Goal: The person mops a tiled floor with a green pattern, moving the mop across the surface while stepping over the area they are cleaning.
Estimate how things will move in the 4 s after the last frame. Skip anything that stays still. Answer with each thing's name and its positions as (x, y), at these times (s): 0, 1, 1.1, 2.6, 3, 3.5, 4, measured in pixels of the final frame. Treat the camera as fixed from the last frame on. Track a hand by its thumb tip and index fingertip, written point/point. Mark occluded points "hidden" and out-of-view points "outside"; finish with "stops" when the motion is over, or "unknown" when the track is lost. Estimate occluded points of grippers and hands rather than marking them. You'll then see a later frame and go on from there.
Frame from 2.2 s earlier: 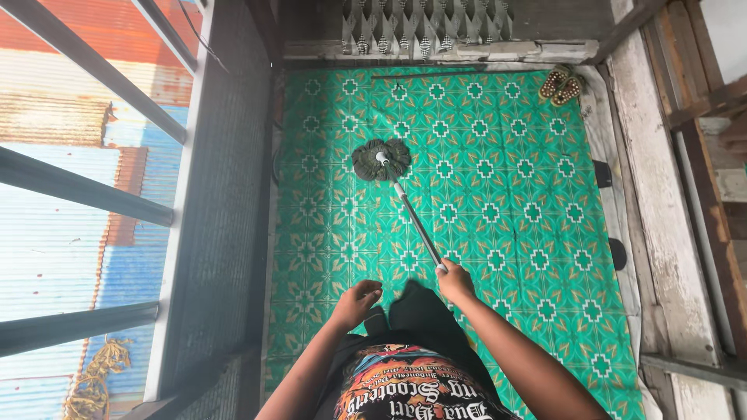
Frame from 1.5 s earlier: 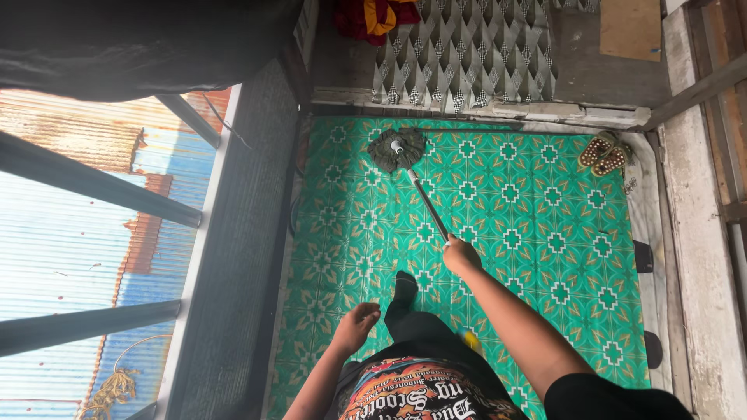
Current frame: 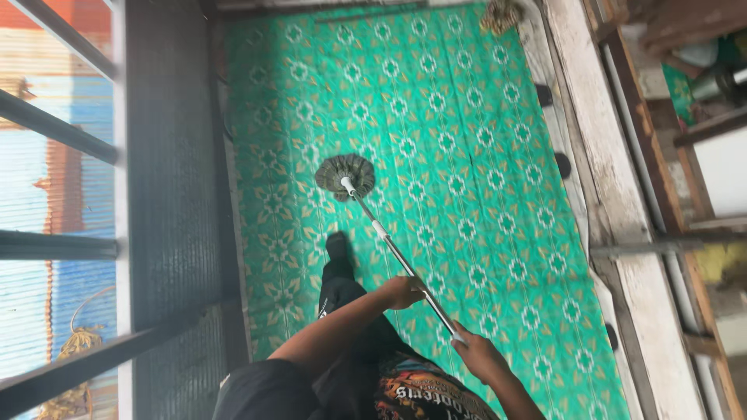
spin mop with grey head and metal handle: (379, 230) (333, 194) (326, 178) outside (272, 55) (301, 148) (408, 279)
left hand: (424, 296)/(423, 288) (356, 287)/(355, 276) (345, 276)/(343, 266) (251, 90)/(251, 94) (263, 152)/(264, 151) (321, 244)/(321, 239) (455, 375)/(460, 355)
right hand: (455, 344)/(456, 322) (401, 285)/(402, 266) (393, 268)/(395, 250) (313, 52)/(316, 43) (333, 122)/(334, 107) (380, 232)/(379, 212) (484, 416)/(488, 394)

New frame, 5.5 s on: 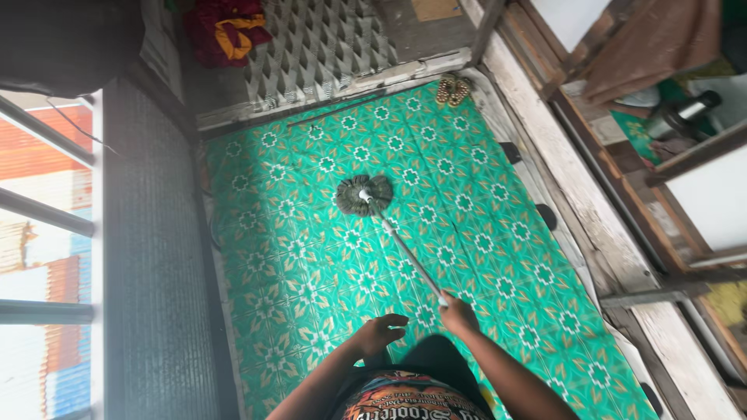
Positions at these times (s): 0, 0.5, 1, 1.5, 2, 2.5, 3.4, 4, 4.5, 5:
spin mop with grey head and metal handle: (386, 225) (374, 149) (368, 105) (386, 154) (430, 231) (492, 330) (532, 370) (471, 221) (447, 138) (438, 94)
left hand: (402, 334)/(406, 320) (380, 244)/(380, 238) (382, 184)/(381, 182) (382, 235)/(382, 230) (406, 334)/(406, 324) outside/(525, 416) outside (495, 306)/(492, 299) (460, 223)/(459, 222) (463, 182)/(458, 181)
right hand: (436, 302)/(439, 285) (423, 203)/(422, 191) (421, 150)/(421, 140) (446, 216)/(443, 203) (491, 325)/(493, 305) outside outside (531, 303)/(529, 299) (506, 193)/(508, 190) (492, 139)/(492, 136)

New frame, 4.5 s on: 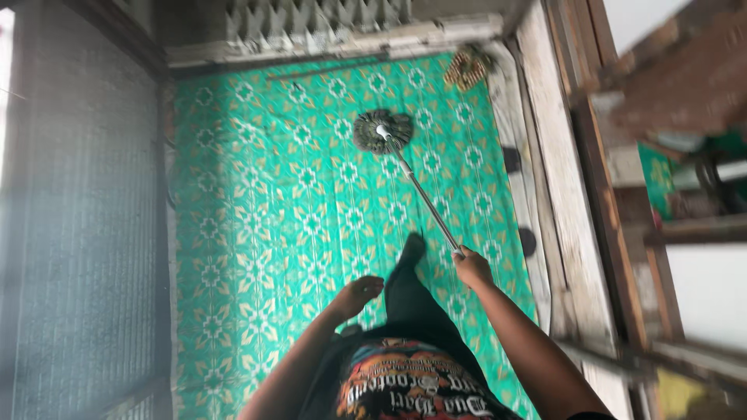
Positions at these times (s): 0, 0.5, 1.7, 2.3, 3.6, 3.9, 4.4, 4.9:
spin mop with grey head and metal handle: (405, 168) (412, 106) (471, 339) outside (458, 216) (452, 153) (450, 74) (449, 124)
left hand: (379, 289)/(382, 282) (393, 243)/(392, 236) outside outside (436, 347)/(436, 334) (426, 286)/(424, 278) (428, 196)/(426, 191) (429, 234)/(428, 227)
right hand: (452, 253)/(459, 245) (459, 179)/(465, 171) outside outside (507, 314)/(510, 299) (496, 235)/(501, 223) (503, 137)/(505, 128) (499, 205)/(501, 190)

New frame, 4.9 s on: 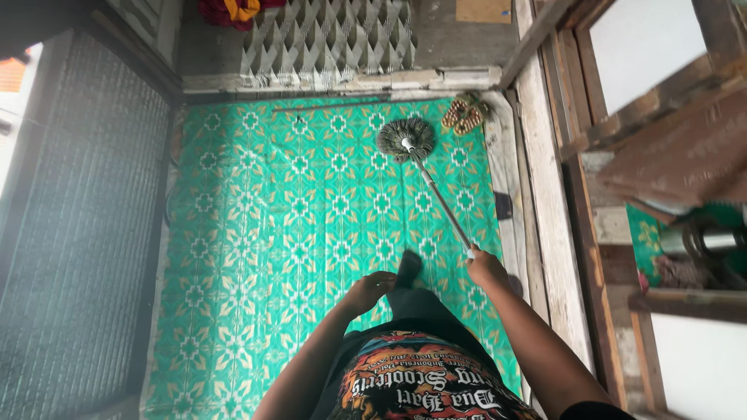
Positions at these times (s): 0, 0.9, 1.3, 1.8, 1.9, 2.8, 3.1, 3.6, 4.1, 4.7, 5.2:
spin mop with grey head and metal handle: (426, 176) (461, 348) outside outside outside (504, 323) (500, 264) (498, 172) (492, 208) (479, 323) outside
left hand: (391, 285)/(392, 277) outside outside outside outside (485, 417)/(487, 405) (468, 378)/(469, 367) (481, 284)/(479, 278) (466, 316)/(466, 308) outside/(460, 412) outside
right hand: (469, 260)/(473, 243) outside outside outside outside outside (549, 369)/(554, 352) (543, 250)/(547, 238) (545, 291)/(548, 276) outside/(541, 413) outside

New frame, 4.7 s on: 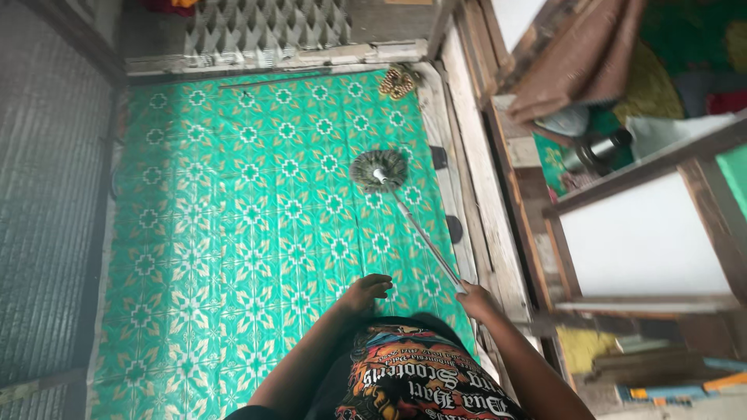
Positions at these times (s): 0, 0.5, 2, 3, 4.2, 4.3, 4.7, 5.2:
spin mop with grey head and metal handle: (403, 209) (413, 326) (386, 225) (367, 72) (344, 236) (343, 254) (341, 378) (335, 350)
left hand: (386, 285)/(390, 279) outside/(452, 409) (372, 313)/(375, 308) (336, 160)/(340, 162) (341, 297)/(346, 292) (351, 318)/(356, 310) outside outside
right hand: (455, 297)/(462, 279) outside (441, 322)/(446, 303) (405, 122)/(410, 115) (398, 340)/(404, 313) (396, 365)/(403, 338) outside outside

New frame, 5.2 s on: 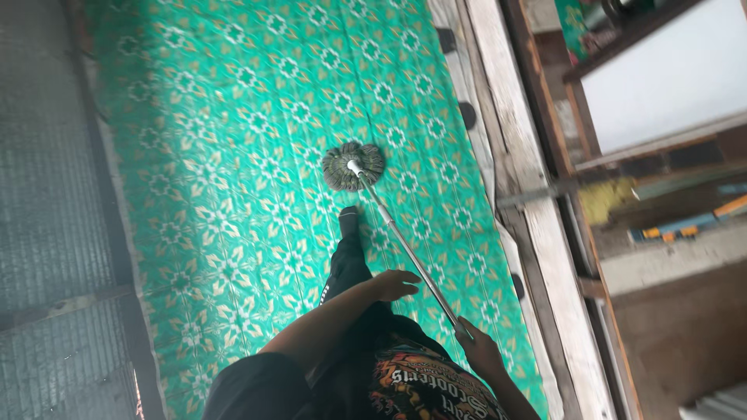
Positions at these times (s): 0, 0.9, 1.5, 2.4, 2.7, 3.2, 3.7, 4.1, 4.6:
spin mop with grey head and metal handle: (385, 215) (304, 38) outside (246, 6) (262, 72) (305, 195) (288, 151) (243, 46) outside
left hand: (416, 292)/(419, 280) (309, 153)/(311, 149) (256, 45)/(259, 46) (225, 113)/(235, 114) (255, 146)/(269, 144) (353, 293)/(362, 287) (317, 249)/(327, 244) (250, 130)/(258, 126) (205, 79)/(214, 82)
right hand: (455, 333)/(459, 318) (366, 109)/(373, 101) outside (305, 96)/(313, 75) (323, 172)/(331, 151) (367, 318)/(376, 315) (343, 258)/(353, 263) (297, 119)/(309, 126) (273, 16)/(283, 20)

